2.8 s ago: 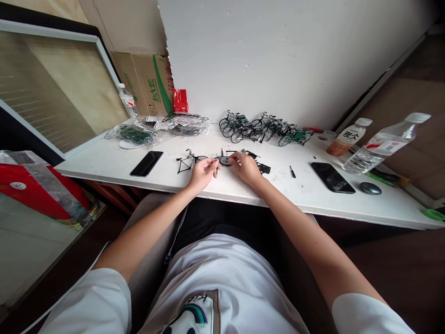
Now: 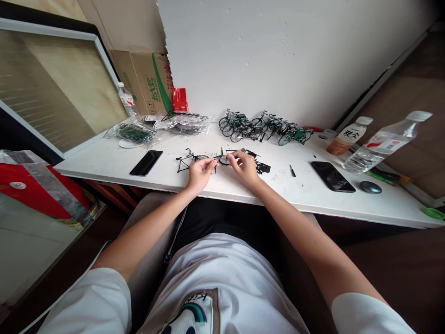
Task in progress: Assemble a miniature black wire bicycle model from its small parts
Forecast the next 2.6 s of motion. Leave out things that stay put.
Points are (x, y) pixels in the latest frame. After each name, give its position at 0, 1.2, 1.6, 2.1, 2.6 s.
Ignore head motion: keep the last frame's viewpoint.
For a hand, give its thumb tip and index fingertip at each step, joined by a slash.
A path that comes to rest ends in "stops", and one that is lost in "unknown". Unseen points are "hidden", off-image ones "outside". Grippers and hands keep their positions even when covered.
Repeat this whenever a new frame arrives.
right hand: (228, 154)/(227, 161) (222, 161)/(225, 166) stops

